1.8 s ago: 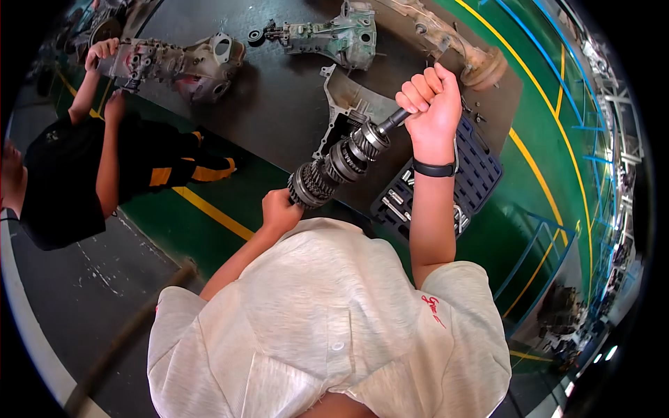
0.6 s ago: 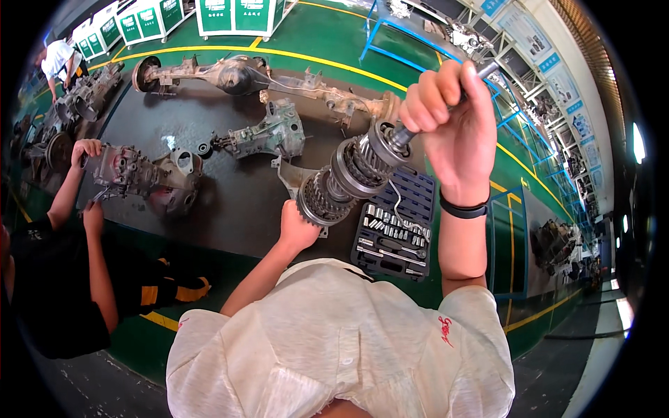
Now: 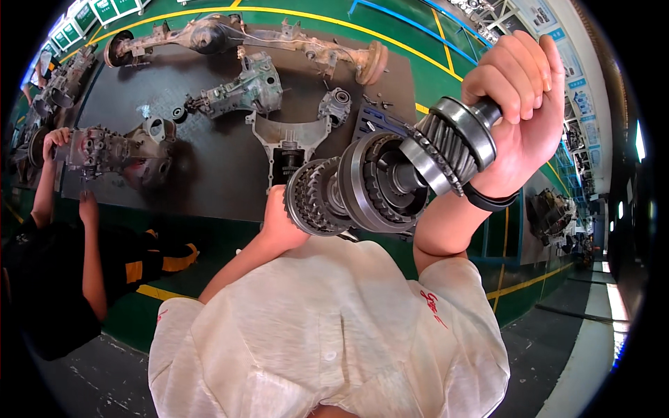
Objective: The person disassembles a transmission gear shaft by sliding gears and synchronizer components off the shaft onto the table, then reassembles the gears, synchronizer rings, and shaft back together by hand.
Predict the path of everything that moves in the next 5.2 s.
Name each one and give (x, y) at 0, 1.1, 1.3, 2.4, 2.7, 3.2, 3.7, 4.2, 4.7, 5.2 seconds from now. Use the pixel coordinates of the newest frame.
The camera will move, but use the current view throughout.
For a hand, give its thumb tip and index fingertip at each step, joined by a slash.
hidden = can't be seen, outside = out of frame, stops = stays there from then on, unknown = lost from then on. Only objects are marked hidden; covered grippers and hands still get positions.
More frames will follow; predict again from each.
main transmission shaft with gears: (340, 192) (347, 182) (348, 166) (343, 74) (342, 78) (337, 91) (340, 110) (338, 129) (311, 161) (308, 188)
short input shaft with helical gear: (460, 134) (460, 141) (459, 122) outside outside outside outside (404, 18) (350, 86) (328, 127)
round synchronizer gear assembly: (382, 181) (397, 164) (397, 147) (366, 15) (366, 15) (358, 34) (362, 55) (366, 81) (334, 118) (319, 154)
left hand: (330, 211)/(326, 190) (327, 209)/(326, 198) (326, 196)/(329, 184) (323, 121)/(329, 112) (321, 127)/(326, 117) (317, 135)/(320, 126) (318, 148)/(328, 140) (320, 159)/(329, 135) (309, 198)/(307, 182) (310, 224)/(304, 228)
right hand: (545, 40)/(548, 90) (590, 92)/(583, 127) (581, 70)/(526, 34) unknown

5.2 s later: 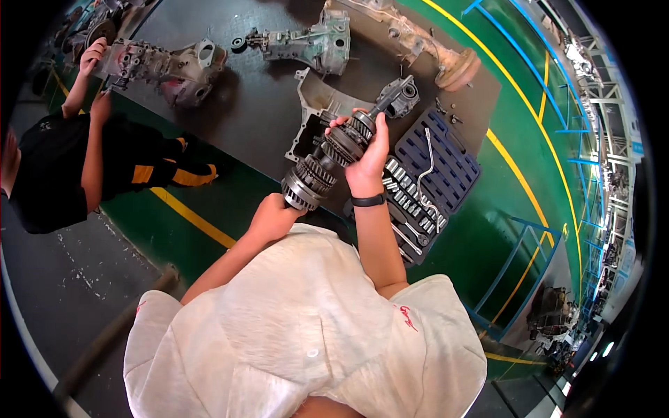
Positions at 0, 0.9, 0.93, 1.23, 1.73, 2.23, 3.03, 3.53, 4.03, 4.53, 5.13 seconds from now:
main transmission shaft with gears: (315, 176) (351, 194) (352, 195) (344, 199) (272, 170) (247, 148) (257, 140) (258, 141) (265, 137) (255, 136) (255, 136)
short input shaft with helical gear: (366, 120) (389, 164) (389, 166) (379, 172) (294, 133) (266, 115) (280, 107) (279, 108) (283, 106) (276, 100) (276, 100)
round synchronizer gear assembly: (343, 145) (372, 177) (373, 178) (365, 183) (284, 151) (258, 130) hidden hidden (276, 121) (267, 115) (267, 115)
left hand: (303, 211)/(297, 210) (333, 218)/(328, 215) (334, 219)/(330, 216) (329, 222)/(320, 221) (272, 198)/(267, 202) (250, 175)/(243, 178) (258, 163)/(249, 167) (260, 162)/(254, 166) (258, 159)/(253, 158) (249, 150)/(236, 144) (312, 117)/(305, 131)
right hand: (381, 116)/(358, 113) (394, 157)/(389, 154) (394, 159)/(390, 156) (386, 163)/(380, 160) (291, 123)/(290, 120) (260, 107)/(262, 113) (275, 102)/(284, 109) (268, 110)/(284, 105) (322, 175)/(325, 178) (352, 145)/(359, 151) (348, 130)/(337, 137)

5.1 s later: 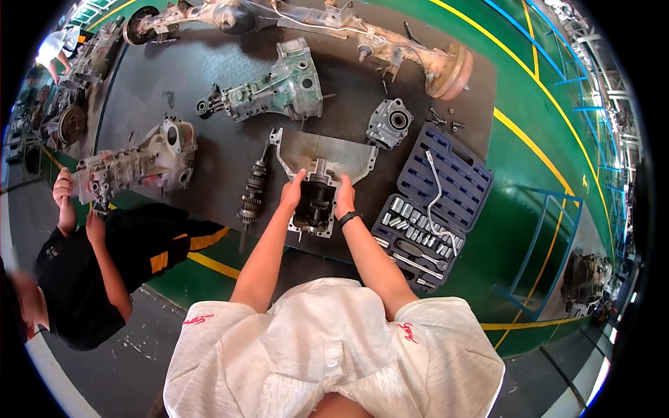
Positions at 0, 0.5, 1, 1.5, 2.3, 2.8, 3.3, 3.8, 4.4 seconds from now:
open silver gearbox housing half: (320, 178) (348, 132) (379, 94) (385, 97) (383, 101) (385, 107) stops
small dark splined gear: hidden hidden (344, 156) (344, 156) (344, 156) (343, 159) (345, 182) (344, 212) (326, 180)
left hand: (310, 171)/(307, 181) (322, 138)/(323, 141) (351, 98)/(350, 104) (358, 100)/(357, 103) (332, 136)/(328, 122) (351, 162)/(339, 154) (340, 185)/(348, 179) (330, 217)/(343, 206) (330, 181)/(324, 174)
right hand: (350, 176)/(341, 182) (374, 147)/(367, 148) (398, 112)/(393, 118) (411, 111)/(406, 114) (411, 117)/(411, 125) (406, 179)/(404, 180) (369, 208)/(367, 208) (362, 235)/(360, 226) (363, 244)/(358, 246)

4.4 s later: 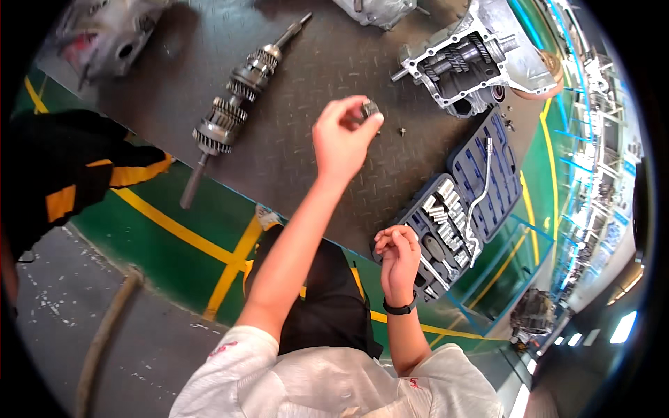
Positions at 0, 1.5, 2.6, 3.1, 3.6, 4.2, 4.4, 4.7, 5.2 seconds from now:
main transmission shaft with gears: (225, 117) (225, 117) (231, 136) (234, 140) (224, 130) (220, 119) stops
short input shaft with helical gear: (271, 53) (271, 53) (270, 59) (281, 60) (300, 56) (344, 116) (360, 118) (371, 126) (366, 131)
round synchronizer gear assembly: (248, 82) (248, 82) (251, 99) (254, 104) (244, 94) (239, 83) stops
small dark splined gear: (370, 111) (376, 38) stops
left hand: (374, 114)/(364, 101) (362, 126)/(362, 119) (220, 178)/(206, 181) (217, 176)/(209, 182) (200, 184)/(177, 159) (362, 154)/(334, 114) (362, 158)/(336, 115) (358, 166)/(338, 126) (354, 169)/(337, 131)
right hand: (395, 232)/(387, 232) (375, 116)/(378, 114) (277, 43)/(300, 39) (298, 36)/(304, 35) (323, 35)/(325, 29) (381, 109)/(382, 101) (395, 113)/(396, 107) (406, 122)/(408, 115) (399, 125)/(403, 124)

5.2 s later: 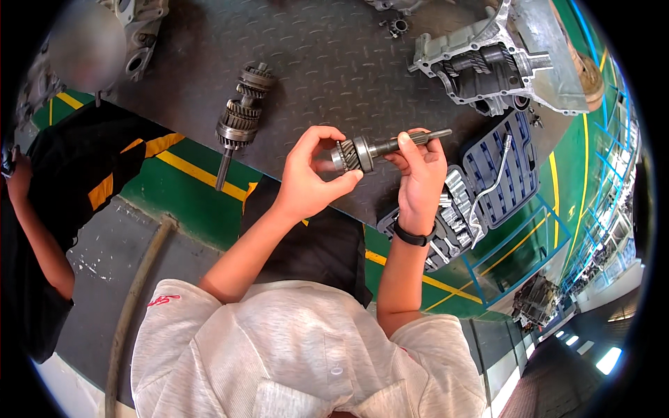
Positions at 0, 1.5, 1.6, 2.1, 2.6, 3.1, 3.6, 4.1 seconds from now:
short input shaft with helical gear: (364, 154) outside outside outside outside (379, 194) (366, 146) (393, 136)
left hand: (356, 176)/(343, 139) (388, 417)/outside outside outside outside (369, 218)/(358, 186) (252, 159)/(237, 143) (241, 151)/(233, 158)
right hand: (404, 136)/(410, 132) outside/(486, 330) outside/(495, 368) outside/(481, 404) outside/(456, 410) (373, 183)/(373, 179) (354, 148)/(369, 145) (381, 139)/(401, 134)

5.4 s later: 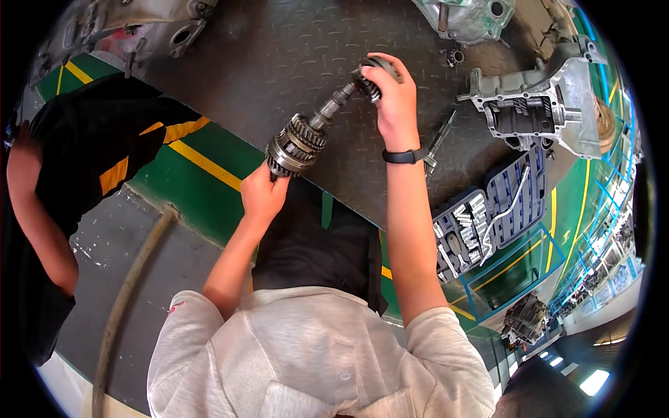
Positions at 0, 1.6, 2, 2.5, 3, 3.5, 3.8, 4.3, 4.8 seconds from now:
main transmission shaft with gears: (302, 139) (303, 120) (304, 124) (311, 121) (362, 121) (445, 172) (424, 185) (378, 175) (351, 142)
round synchronizer gear assembly: (374, 79) (373, 98) stops
left hand: (284, 170)/(277, 167) (293, 160)/(285, 159) (290, 164)/(279, 167) (300, 166)/(288, 166) (359, 146)/(348, 126) (426, 147)/(416, 118) (416, 153)/(406, 122) (374, 152)/(360, 132) (346, 132)/(336, 118)
right hand: (365, 68)/(370, 57) (287, 120)/(326, 90) (299, 113)/(321, 94) (319, 113)/(328, 100) (359, 156)/(397, 90) (434, 245)/(431, 151) (391, 314)/(406, 213) (361, 208)/(352, 149) (349, 132)/(338, 120)

